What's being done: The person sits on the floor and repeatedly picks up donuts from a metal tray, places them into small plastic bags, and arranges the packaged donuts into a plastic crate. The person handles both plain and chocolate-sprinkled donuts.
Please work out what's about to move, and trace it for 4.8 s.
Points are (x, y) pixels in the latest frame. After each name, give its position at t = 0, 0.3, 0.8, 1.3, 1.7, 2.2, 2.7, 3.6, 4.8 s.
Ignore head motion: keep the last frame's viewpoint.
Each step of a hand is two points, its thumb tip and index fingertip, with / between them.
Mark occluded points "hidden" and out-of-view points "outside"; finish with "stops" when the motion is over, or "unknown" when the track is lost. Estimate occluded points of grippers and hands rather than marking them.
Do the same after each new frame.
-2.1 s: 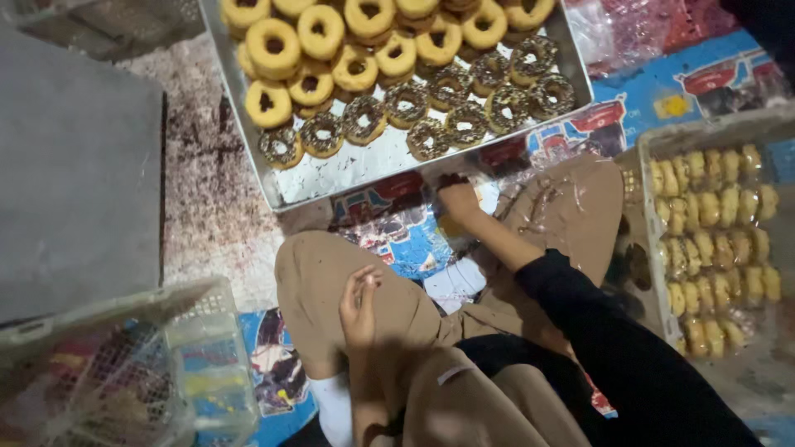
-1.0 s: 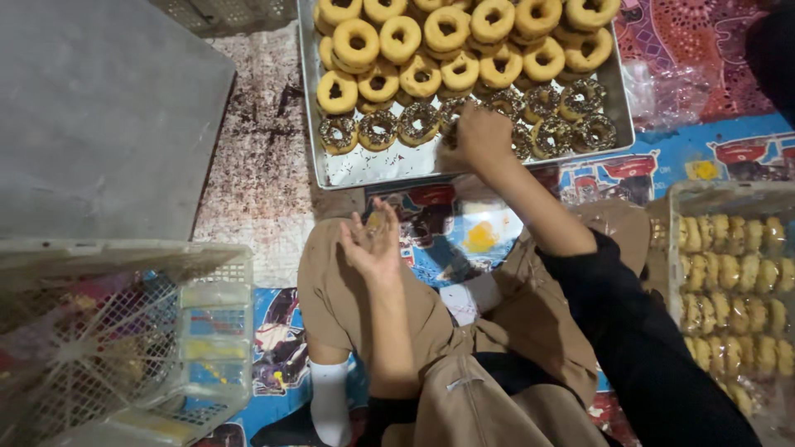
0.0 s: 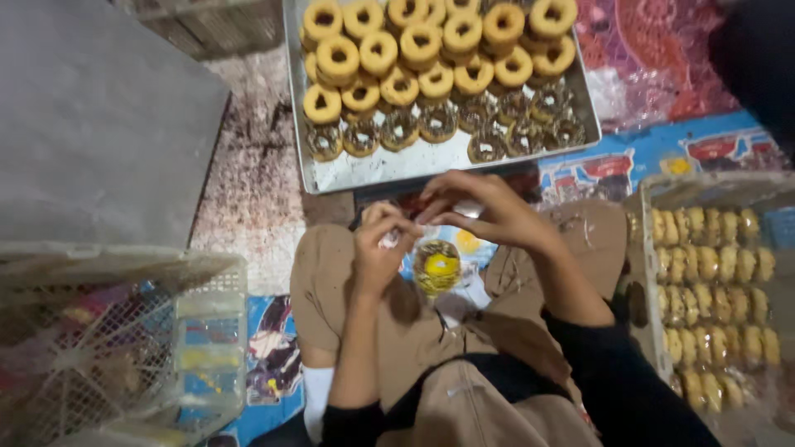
chocolate-sprinkled donut: (436, 264) (434, 229) (435, 242) (385, 247) (374, 265) (410, 215) hidden hidden (406, 210)
chocolate-sprinkled donut: (437, 122) (437, 122) (437, 122) (437, 122) (437, 122) (437, 122) (437, 122) (400, 222) (396, 252)
clear bag with yellow logo: (436, 261) (432, 230) (437, 240) (386, 243) (375, 263) (412, 211) hidden hidden (406, 210)
clear bag with yellow logo: hidden hidden hidden hidden hidden (472, 218) (390, 234) (392, 218) (396, 249)
left hand: (418, 234)/(416, 227) (427, 260)/(421, 254) (426, 262)/(433, 245) (363, 220)/(362, 216) (361, 263)/(341, 260) (451, 214)/(431, 210) (355, 226)/(362, 224) (368, 217)/(368, 196) (381, 240)/(380, 240)
right hand: (438, 229)/(428, 207) (442, 250)/(432, 239) (438, 274)/(441, 259) (402, 214)/(401, 215) (435, 244)/(441, 246) (462, 234)/(463, 231) (422, 227)/(420, 213) (408, 248)/(417, 207) (527, 216)/(530, 214)

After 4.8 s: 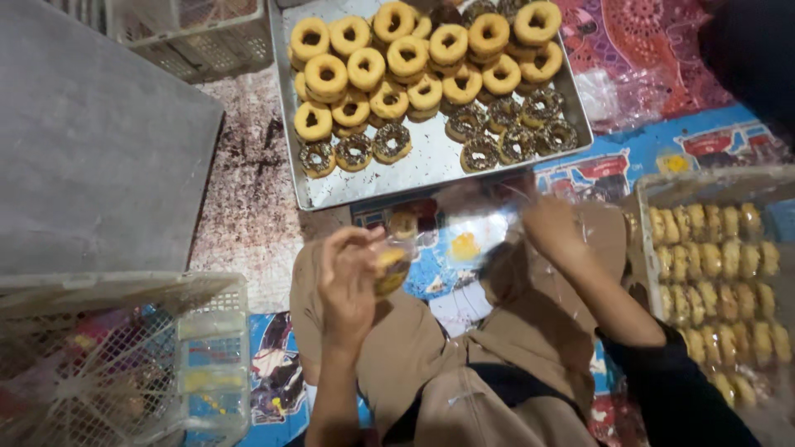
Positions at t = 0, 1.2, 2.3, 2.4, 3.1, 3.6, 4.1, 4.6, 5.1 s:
chocolate-sprinkled donut: (389, 268) hidden hidden hidden hidden (404, 222) stops
chocolate-sprinkled donut: (391, 143) (391, 143) (391, 228) (388, 234) (430, 269) (434, 242) (384, 262) (382, 272) (405, 234)
clear bag with yellow logo: (389, 264) hidden hidden hidden hidden (404, 222) stops
clear bag with yellow logo: hidden (463, 221) (332, 241) (346, 233) (429, 269) (431, 246) (384, 261) (382, 275) (405, 233)
left hand: (374, 257)/(373, 256) (447, 220)/(433, 215) (299, 239)/(311, 220) (317, 230)/(326, 208) (412, 232)/(420, 226) (421, 263)/(417, 252) (366, 220)/(365, 223) (364, 283)/(363, 287) (395, 222)/(389, 218)
right hand: (524, 222)/(528, 220) (462, 234)/(459, 229) (404, 241)/(411, 205) (403, 257)/(410, 225) (435, 242)/(423, 227) (428, 283)/(431, 270) (418, 254)/(403, 226) (418, 273)/(424, 278) (413, 224)/(418, 234)

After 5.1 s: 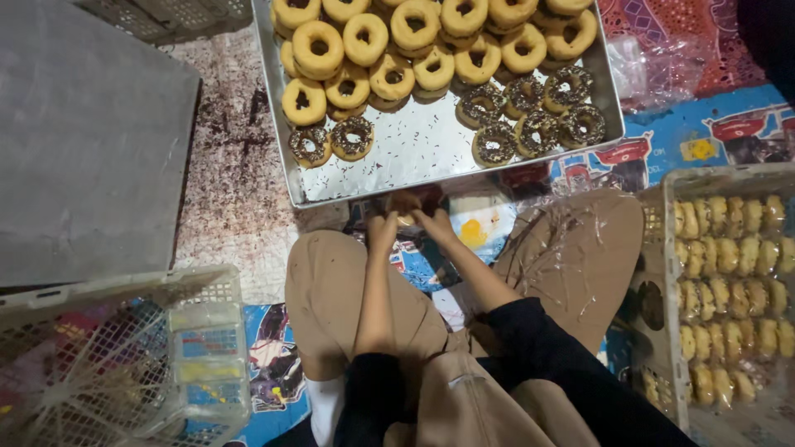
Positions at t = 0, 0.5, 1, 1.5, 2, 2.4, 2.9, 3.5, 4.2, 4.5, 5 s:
chocolate-sprinkled donut: (405, 206) (381, 238) (362, 261) (349, 323) (356, 344) (359, 349) hidden hidden hidden hidden hidden
chocolate-sprinkled donut: (405, 220) (375, 241) (354, 257) (360, 314) (373, 338) (374, 351) (665, 295) hidden hidden hidden hidden
clear bag with yellow logo: (405, 206) (384, 238) (365, 261) (349, 323) (356, 344) (359, 349) hidden hidden hidden hidden hidden
clear bag with yellow logo: (405, 220) (377, 244) (356, 263) (359, 324) (370, 345) (372, 356) (679, 297) hidden hidden hidden hidden
left hand: (395, 209)/(388, 203) (373, 242)/(375, 230) (348, 261)/(353, 244) (382, 340)/(333, 276) (388, 359)/(338, 297) (388, 370)/(316, 312) (489, 332)/(438, 251) (456, 278)/(444, 247) (421, 258)/(423, 239) (428, 257)/(428, 242) (432, 256)/(432, 241)
right hand: (414, 210)/(419, 219) (424, 250)/(423, 219) (457, 258)/(455, 253) (423, 278)/(421, 259) (378, 364)/(343, 289) (373, 371)/(346, 310) (654, 295)/(722, 275) (725, 368)/(760, 375) (751, 403)/(757, 404) (721, 397)/(736, 400) (708, 421)/(719, 387)

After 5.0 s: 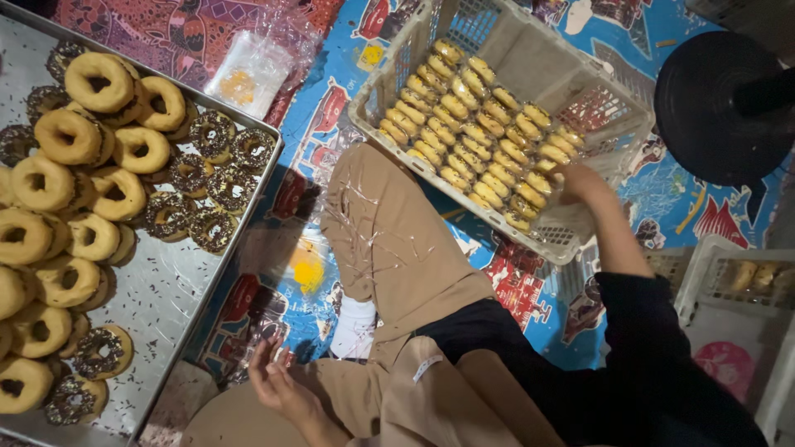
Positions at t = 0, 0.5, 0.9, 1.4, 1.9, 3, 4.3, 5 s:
chocolate-sprinkled donut: (103, 353) (103, 353) (103, 353) (103, 353) (103, 353) (172, 419) outside (229, 445)
clear bag with yellow logo: hidden hidden hidden hidden (306, 290) outside outside outside
left hand: (269, 359)/(262, 343) (274, 359)/(268, 344) (275, 365)/(268, 354) (252, 420)/(237, 419) (269, 369)/(246, 369) outside outside outside
right hand: (564, 202)/(548, 173) (677, 124)/(697, 94) (537, 122)/(570, 101) (334, 276)/(314, 274) (298, 279)/(296, 278) outside/(144, 420) outside outside

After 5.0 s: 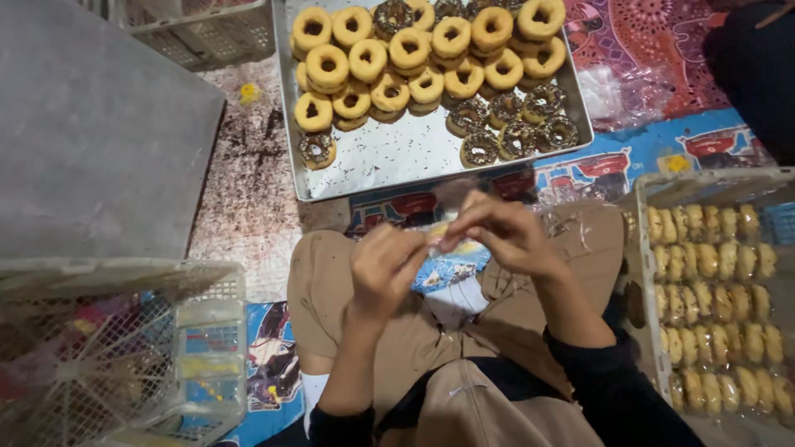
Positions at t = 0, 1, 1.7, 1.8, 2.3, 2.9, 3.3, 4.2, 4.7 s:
chocolate-sprinkled donut: (450, 238) (359, 263) (407, 223) stops
chocolate-sprinkled donut: (316, 150) (316, 150) (316, 150) (316, 150) (328, 157) (360, 230) (403, 235) (379, 283) (372, 289)
clear bag with yellow logo: (445, 240) (359, 265) (407, 223) stops
clear bag with yellow logo: hidden hidden (468, 213) (455, 209) (289, 256) (344, 227) (400, 237) (379, 277) (373, 292)
left hand: (429, 247)/(422, 243) (343, 265)/(339, 272) (457, 217)/(448, 219) (471, 223)/(470, 202) (258, 262)/(267, 251) (325, 234)/(324, 206) (380, 223)/(361, 206) (351, 248)/(352, 239) (353, 299)/(351, 296)
right hand: (458, 239)/(449, 230) (385, 254)/(380, 266) (464, 235)/(463, 230) (479, 240)/(471, 232) (322, 181)/(340, 148) (371, 250)/(370, 216) (411, 253)/(404, 237) (485, 259)/(480, 226) (395, 292)/(396, 295)

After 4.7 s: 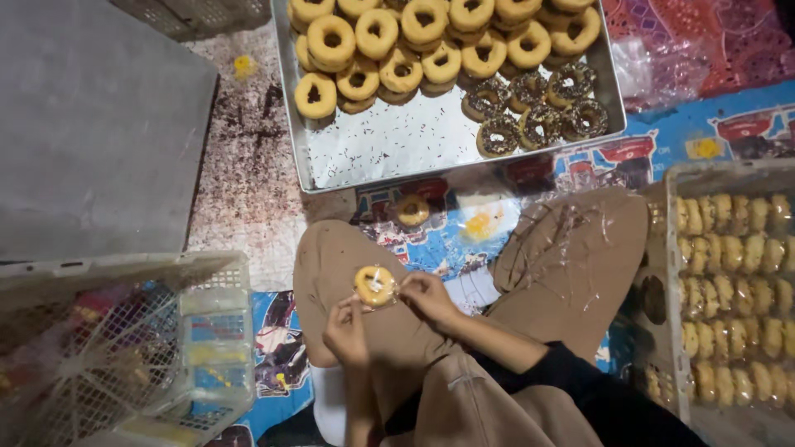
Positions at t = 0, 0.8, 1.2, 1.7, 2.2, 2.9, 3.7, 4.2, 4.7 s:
chocolate-sprinkled donut: (412, 210) (496, 243) (676, 225) hidden hidden hidden hidden hidden hidden
chocolate-sprinkled donut: (374, 284) (531, 244) (698, 215) (697, 208) stops
clear bag with yellow logo: (412, 210) (496, 243) (676, 225) hidden hidden hidden hidden hidden hidden
clear bag with yellow logo: (375, 288) (526, 244) (697, 215) (697, 206) stops
bunch of clear plastic strips: (574, 248) (574, 248) (574, 248) (574, 248) (546, 239) (338, 316) hidden hidden hidden
left hand: (355, 296)/(353, 294) (488, 216)/(499, 227) (543, 196)/(573, 212) (365, 279)/(375, 276) (371, 274)/(378, 268) (313, 325)/(321, 318) (270, 287)/(234, 278) (249, 272)/(215, 271) (285, 346)/(276, 339)
right hand: (398, 289)/(399, 291) (524, 253)/(531, 225) (704, 216)/(730, 197) (587, 268)/(655, 233) (549, 260)/(537, 206) (343, 328)/(343, 333) (193, 243)/(191, 224) (243, 261)/(229, 247) (452, 246)/(464, 236)

